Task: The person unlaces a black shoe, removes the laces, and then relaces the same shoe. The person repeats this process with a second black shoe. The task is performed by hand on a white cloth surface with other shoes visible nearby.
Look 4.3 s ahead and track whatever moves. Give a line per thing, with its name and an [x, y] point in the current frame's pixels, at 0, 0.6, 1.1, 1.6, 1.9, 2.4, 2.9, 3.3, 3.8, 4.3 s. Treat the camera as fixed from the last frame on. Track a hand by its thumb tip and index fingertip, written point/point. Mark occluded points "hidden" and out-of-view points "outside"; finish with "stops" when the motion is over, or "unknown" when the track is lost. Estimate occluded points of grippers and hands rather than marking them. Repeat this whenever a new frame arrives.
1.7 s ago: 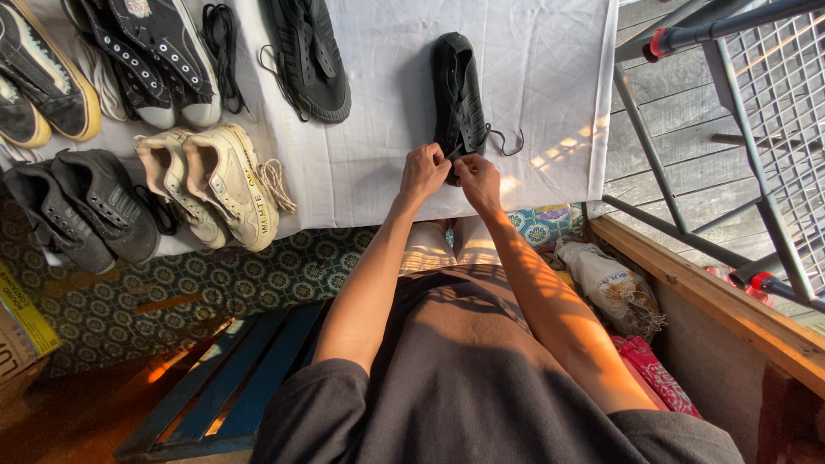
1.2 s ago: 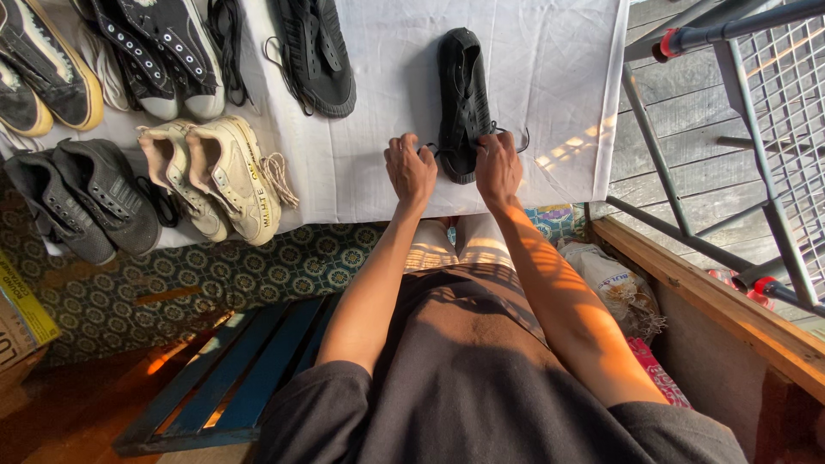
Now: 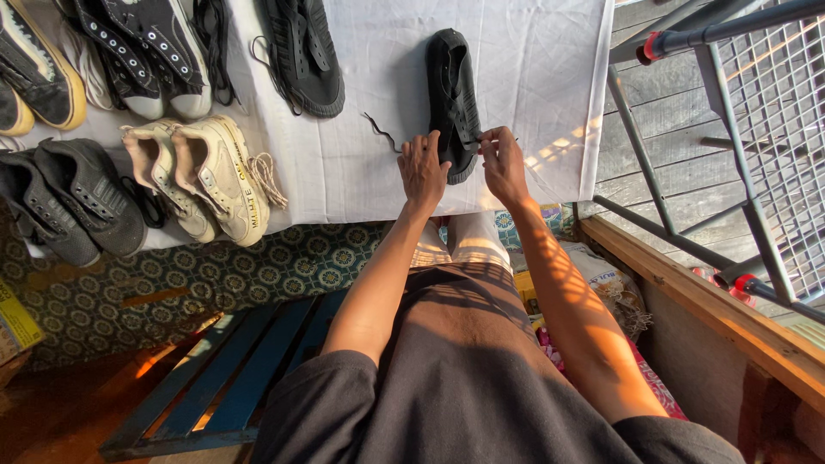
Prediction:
black shoelace: [474, 140] [492, 119] [505, 125] [495, 129] [501, 130] [507, 128] [497, 130] [499, 129] [497, 131] [497, 141]
left hand: [448, 166]/[437, 132] [447, 167]/[437, 133] [448, 168]/[439, 134] [443, 166]/[421, 134] [444, 165]/[418, 142] [446, 166]/[426, 144] [444, 166]/[425, 146] [445, 166]/[428, 145] [480, 158]/[485, 133] [459, 146]/[463, 145]
right hand: [486, 141]/[485, 141] [517, 127]/[520, 128] [469, 149]/[472, 139] [500, 135]/[502, 135] [525, 125]/[528, 129] [470, 153]/[473, 137] [506, 141]/[506, 142] [514, 136]/[518, 138] [496, 152]/[500, 148] [520, 140]/[520, 138]

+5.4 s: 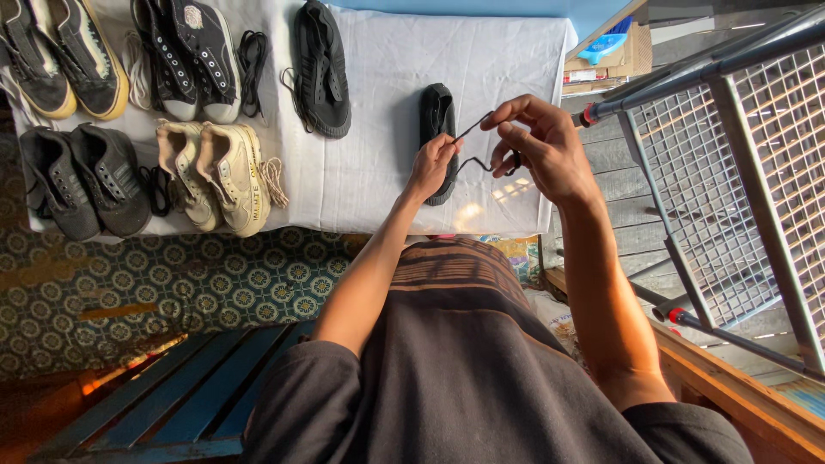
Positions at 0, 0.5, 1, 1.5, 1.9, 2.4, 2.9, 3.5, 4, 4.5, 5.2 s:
black shoelace: [477, 146] [490, 145] [478, 152] [473, 167] [474, 165] [472, 163] [469, 165] [474, 149] [470, 154] [467, 155] [456, 172]
left hand: [452, 145]/[456, 149] [459, 161]/[460, 172] [475, 157]/[474, 164] [471, 150]/[467, 153] [465, 159]/[463, 151] [460, 165]/[460, 151] [464, 159]/[467, 151] [440, 155]/[441, 152] [459, 157]/[467, 154] [483, 181]/[475, 175] [469, 180]/[457, 193]
right hand: [502, 126]/[497, 123] [525, 104]/[523, 103] [496, 142]/[493, 130] [468, 149]/[463, 156] [477, 151]/[472, 161] [486, 149]/[480, 160] [473, 155]/[470, 165] [493, 141]/[487, 159] [479, 139]/[472, 160] [484, 126]/[482, 146] [470, 138]/[467, 153]

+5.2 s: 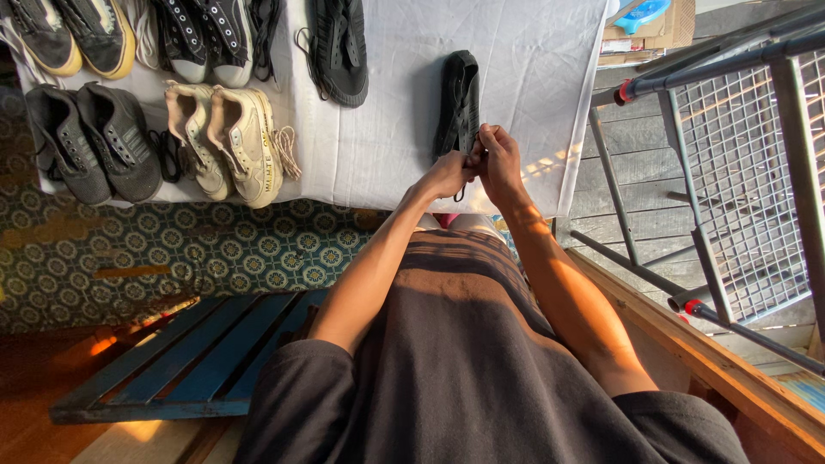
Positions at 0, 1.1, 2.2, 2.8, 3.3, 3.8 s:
black sneaker: [458, 112] [458, 112] [454, 110] [349, 144] [309, 168] [301, 167]
black shoelace: [469, 159] [442, 140] [403, 156] [336, 153] [318, 147] [319, 148]
left hand: [481, 168]/[468, 180] [444, 150]/[436, 167] [411, 162]/[404, 167] [345, 159]/[341, 163] [327, 155]/[320, 155] [328, 157]/[318, 155]
right hand: [486, 124]/[482, 140] [463, 171]/[476, 177] [459, 166]/[463, 171] [401, 200]/[402, 205] [376, 219]/[376, 223] [367, 219]/[369, 223]

